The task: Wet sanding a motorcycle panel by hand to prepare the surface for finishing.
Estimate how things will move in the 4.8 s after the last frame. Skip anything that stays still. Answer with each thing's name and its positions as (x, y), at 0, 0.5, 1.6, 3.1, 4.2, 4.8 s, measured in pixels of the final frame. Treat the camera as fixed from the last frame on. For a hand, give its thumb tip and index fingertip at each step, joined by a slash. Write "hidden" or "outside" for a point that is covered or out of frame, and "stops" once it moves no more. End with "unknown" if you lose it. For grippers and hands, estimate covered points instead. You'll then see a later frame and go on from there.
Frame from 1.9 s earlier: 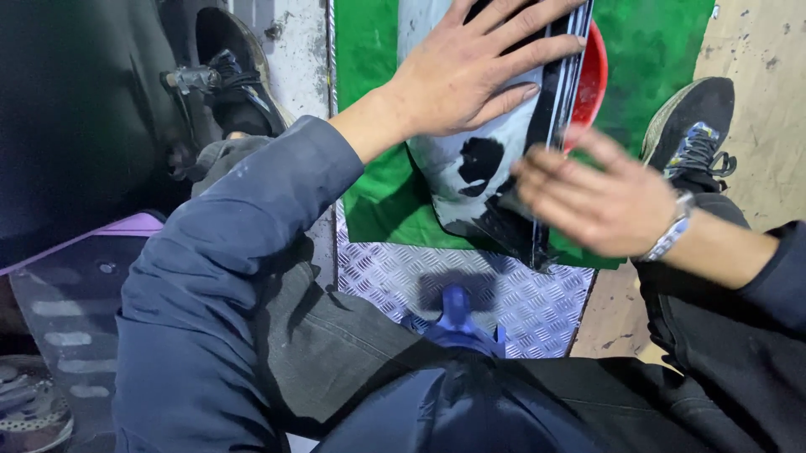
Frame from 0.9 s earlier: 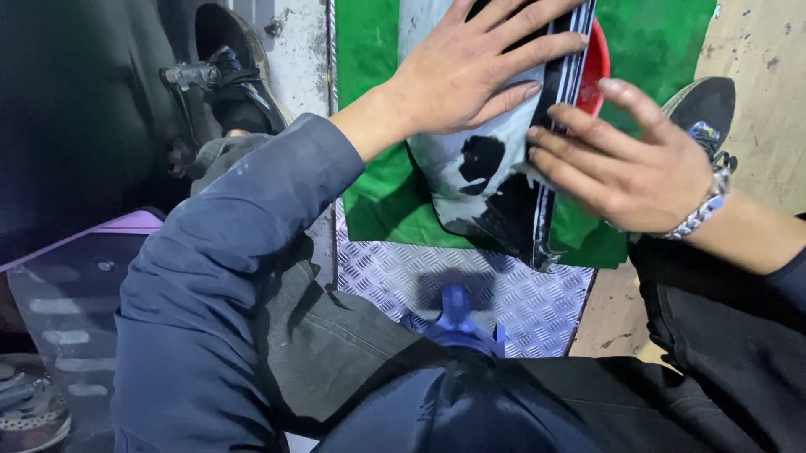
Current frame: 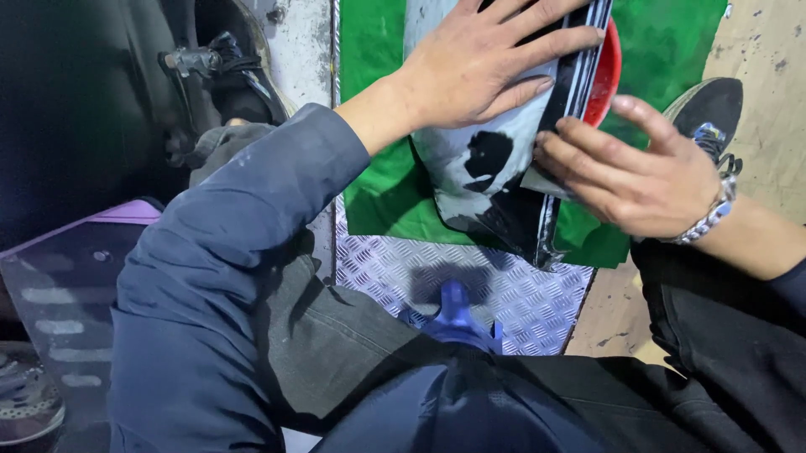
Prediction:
small dark sandpaper piece: (542, 180) (526, 212) (521, 222) (517, 202) (523, 199) (539, 176)
right hand: (561, 169)/(535, 147) (543, 205)/(519, 189) (542, 225)/(513, 201) (539, 204)/(512, 180) (541, 196)/(509, 174) (561, 174)/(525, 147)

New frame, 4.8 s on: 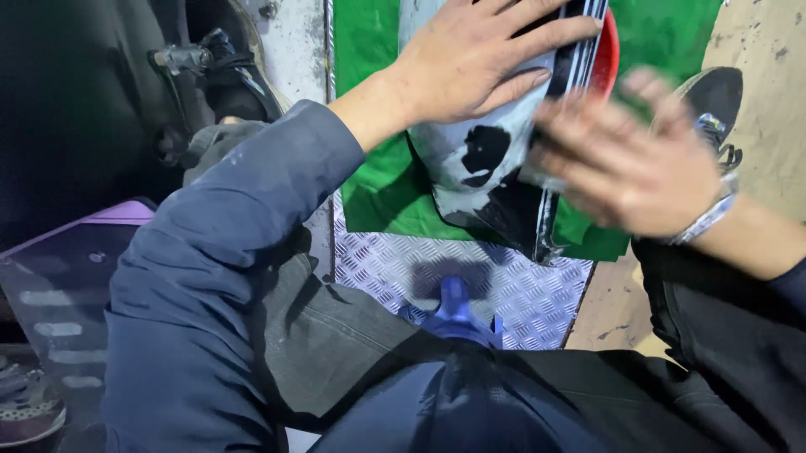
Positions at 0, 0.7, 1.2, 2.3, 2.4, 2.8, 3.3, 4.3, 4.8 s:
black and grey motorcycle panel: (497, 120) (491, 123) (488, 124) (565, 217) (605, 284) outside stops
small dark sandpaper piece: (538, 170) (532, 161) (510, 210) (603, 162) (626, 160) (684, 176) (631, 142) (567, 113) (532, 97)
left hand: (544, 74)/(590, 19) (540, 71)/(587, 15) (540, 68)/(589, 19) (542, 96)/(567, 55) (566, 118)/(593, 81) (652, 186)/(695, 163) (641, 146)/(663, 130) (523, 16)/(523, 2) (522, 118)/(521, 104)
right hand: (560, 168)/(525, 141) (557, 162)/(530, 132) (543, 207)/(499, 185) (624, 164)/(643, 151) (647, 158)/(682, 159) (686, 160)/(727, 166) (647, 144)/(659, 148) (633, 266)/(642, 206) (619, 251)/(630, 191)

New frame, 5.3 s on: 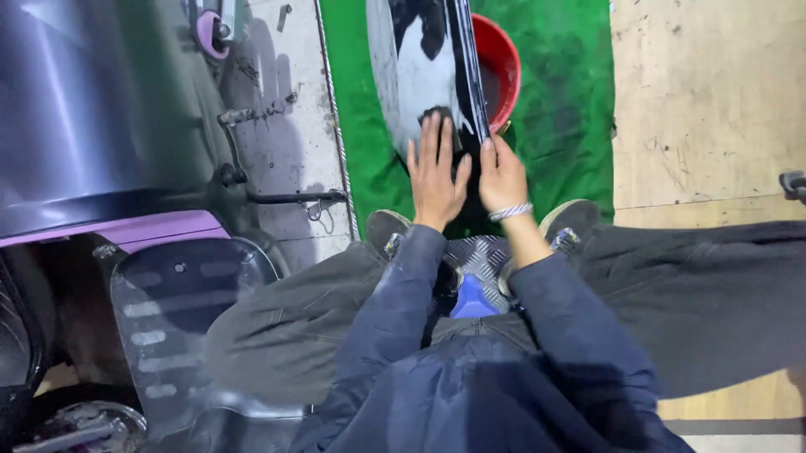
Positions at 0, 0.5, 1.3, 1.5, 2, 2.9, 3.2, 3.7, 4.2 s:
black and grey motorcycle panel: (431, 69) (442, 40) (456, 40) (448, 35) (424, 39) (408, 49) (410, 46) (414, 41) (417, 38)
small dark sandpaper piece: (437, 120) (439, 120) (422, 98) (440, 122) (422, 106) (440, 133) (430, 127) (438, 122) (427, 110)
left hand: (467, 155)/(449, 120) (470, 153)/(451, 116) (457, 135)/(431, 100) (478, 156)/(454, 121) (450, 134)/(429, 102) (477, 161)/(451, 130) (465, 149)/(436, 120) (471, 150)/(451, 117) (459, 140)/(438, 106)

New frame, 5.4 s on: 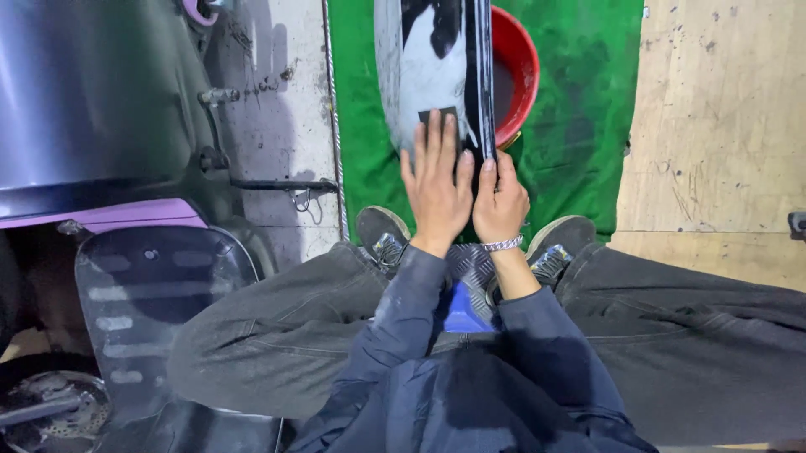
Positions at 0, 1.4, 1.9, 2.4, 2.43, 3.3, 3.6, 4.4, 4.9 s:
black and grey motorcycle panel: (435, 76) (427, 68) (431, 66) (424, 66) (424, 69) (422, 45) (418, 41) (425, 22) (429, 24)
small dark sandpaper piece: (437, 120) (422, 114) (416, 96) (427, 111) (427, 112) (446, 89) (452, 85) (465, 25) (466, 49)
left hand: (470, 155)/(454, 117) (449, 144)/(432, 106) (451, 131)/(429, 92) (460, 147)/(444, 110) (456, 146)/(441, 108) (476, 138)/(462, 90) (485, 141)/(471, 91) (483, 69)/(458, 11) (489, 106)/(465, 45)
right hand: (489, 164)/(485, 152) (482, 160)/(478, 149) (483, 156)/(481, 145) (478, 157)/(476, 146) (478, 158)/(475, 147) (456, 171)/(458, 149) (453, 171)/(456, 150) (456, 167)/(462, 144) (462, 165)/(468, 144)

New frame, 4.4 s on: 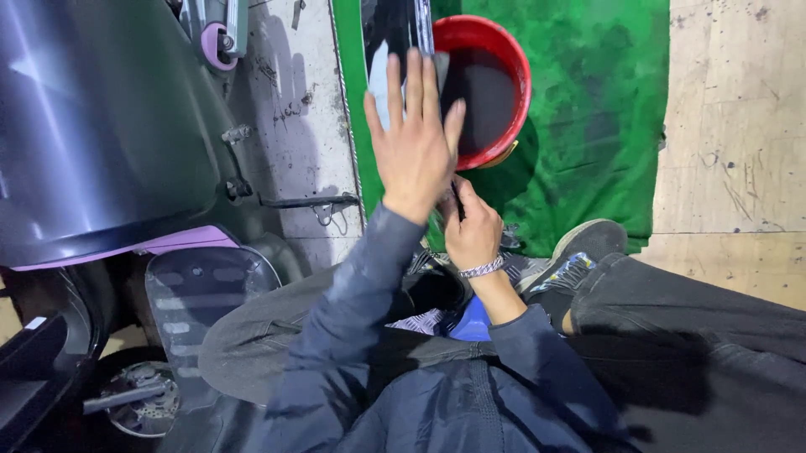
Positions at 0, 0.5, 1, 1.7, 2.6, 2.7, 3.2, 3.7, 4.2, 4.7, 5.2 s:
small dark sandpaper piece: (435, 68) (437, 92) (437, 91) (435, 73) (431, 25) (433, 67) (429, 54) (423, 18) (424, 12) (427, 3) (421, 2)
left hand: (461, 104)/(425, 58) (469, 140)/(436, 89) (459, 122)/(427, 68) (473, 124)/(436, 77) (471, 78)/(431, 21) (473, 120)/(436, 69) (472, 106)/(429, 53) (471, 68)/(423, 15) (470, 70)/(427, 12) (478, 61)/(427, 5) (472, 61)/(422, 1)
right hand: (449, 199)/(452, 176) (455, 196)/(459, 176) (450, 193)/(453, 172) (454, 190)/(458, 170) (453, 184)/(456, 168) stops

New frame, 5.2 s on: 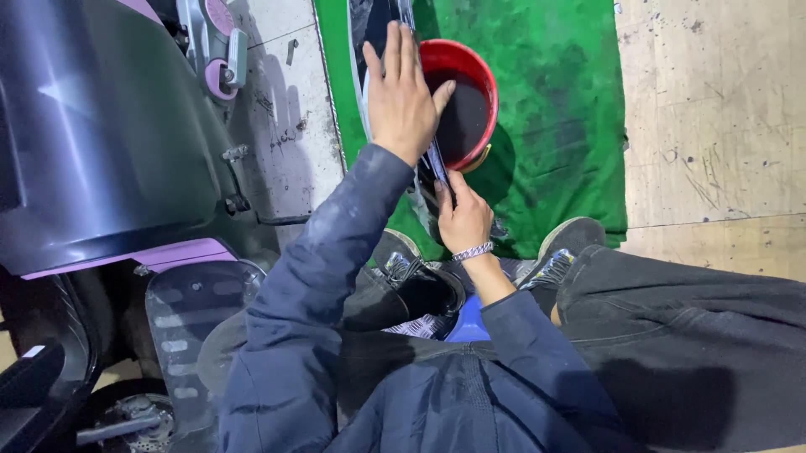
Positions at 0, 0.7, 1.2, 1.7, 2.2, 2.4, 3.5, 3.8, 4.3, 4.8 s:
small dark sandpaper piece: (407, 35) (410, 69) (408, 44) (404, 33) (410, 44) (416, 103) (419, 88) (420, 139) (415, 93) (420, 79)
left hand: (453, 81)/(408, 35) (455, 119)/(412, 70) (457, 93)/(412, 44) (455, 82)/(408, 36) (460, 94)/(413, 47) (471, 160)/(426, 113) (450, 131)/(426, 89) (456, 183)/(435, 150) (454, 134)/(424, 95) (466, 122)/(426, 79)
right hand: (441, 186)/(445, 173) (440, 189)/(444, 172) (443, 189)/(445, 174) (444, 190)/(446, 174) (444, 189)/(450, 178) (444, 194)/(448, 185) (447, 189)/(452, 169) (452, 188)/(450, 189) (432, 200)/(451, 180) (441, 194)/(458, 170)

